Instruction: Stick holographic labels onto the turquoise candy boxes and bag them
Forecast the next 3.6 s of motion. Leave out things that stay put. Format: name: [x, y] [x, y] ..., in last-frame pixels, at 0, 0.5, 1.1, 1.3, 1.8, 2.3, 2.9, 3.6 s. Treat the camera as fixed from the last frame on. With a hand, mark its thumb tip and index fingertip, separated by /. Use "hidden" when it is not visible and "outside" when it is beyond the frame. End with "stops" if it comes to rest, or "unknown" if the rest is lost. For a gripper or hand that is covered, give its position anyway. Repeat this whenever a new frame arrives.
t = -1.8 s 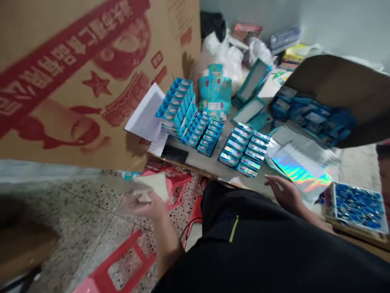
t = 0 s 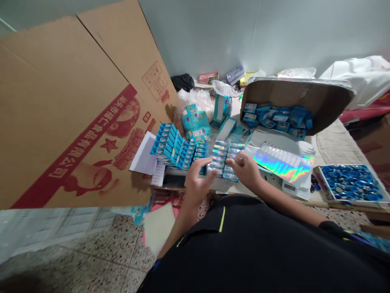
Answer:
clear plastic bag: [221, 163] [221, 157] [222, 157] [220, 155] [231, 162] [245, 163] [218, 176] [202, 161]
left hand: [215, 169]/[209, 160] [214, 172]/[217, 162] [230, 176]/[235, 167] [234, 177]/[241, 170] [250, 190]/[259, 188] [239, 184]/[246, 176] [207, 168]/[213, 165] [186, 158]/[193, 155]
right hand: [228, 158]/[238, 166] [227, 157]/[231, 154] [234, 165]/[226, 161] [233, 168]/[225, 155] [247, 151]/[236, 148] [235, 177]/[228, 178] [236, 170]/[230, 168] [240, 178]/[232, 178]

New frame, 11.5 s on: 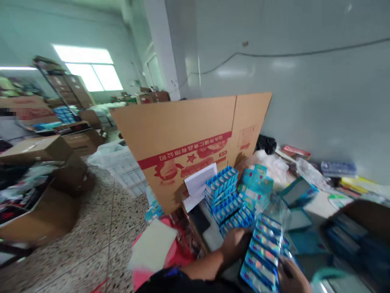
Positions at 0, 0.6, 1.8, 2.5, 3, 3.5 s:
turquoise candy display box: hidden [268, 249] [266, 244] [266, 230] hidden hidden
clear plastic bag: hidden [269, 245] [266, 240] [266, 230] hidden hidden

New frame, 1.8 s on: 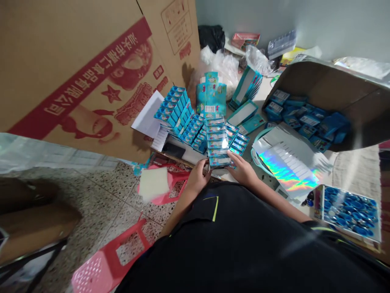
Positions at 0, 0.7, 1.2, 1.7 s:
turquoise candy display box: [218, 142] [213, 133] [366, 277] [334, 288]
clear plastic bag: [218, 139] [213, 133] [371, 277] [334, 288]
right hand: [227, 167]/[224, 153] [209, 150]/[222, 132] outside outside/[345, 291]

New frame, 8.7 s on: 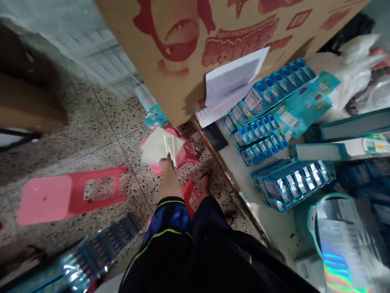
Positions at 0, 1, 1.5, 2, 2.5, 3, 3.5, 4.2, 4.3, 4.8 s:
clear plastic bag: [166, 147] [184, 185] outside outside outside outside outside outside outside outside
left hand: [173, 155]/[169, 155] [190, 193]/[188, 184] unknown

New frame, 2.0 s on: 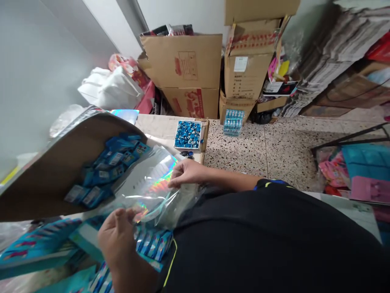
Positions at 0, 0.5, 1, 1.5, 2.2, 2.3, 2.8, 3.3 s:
clear plastic bag: [149, 189] [146, 180] [154, 186] [159, 184] [153, 197] [153, 196] [155, 194] [158, 206]
right hand: [167, 189]/[174, 185] [149, 203]/[157, 188] [152, 198]/[167, 196] [161, 184]/[169, 171] [168, 190]/[164, 189] [166, 193]/[159, 197] [165, 189]/[168, 184] [168, 209]/[165, 198]

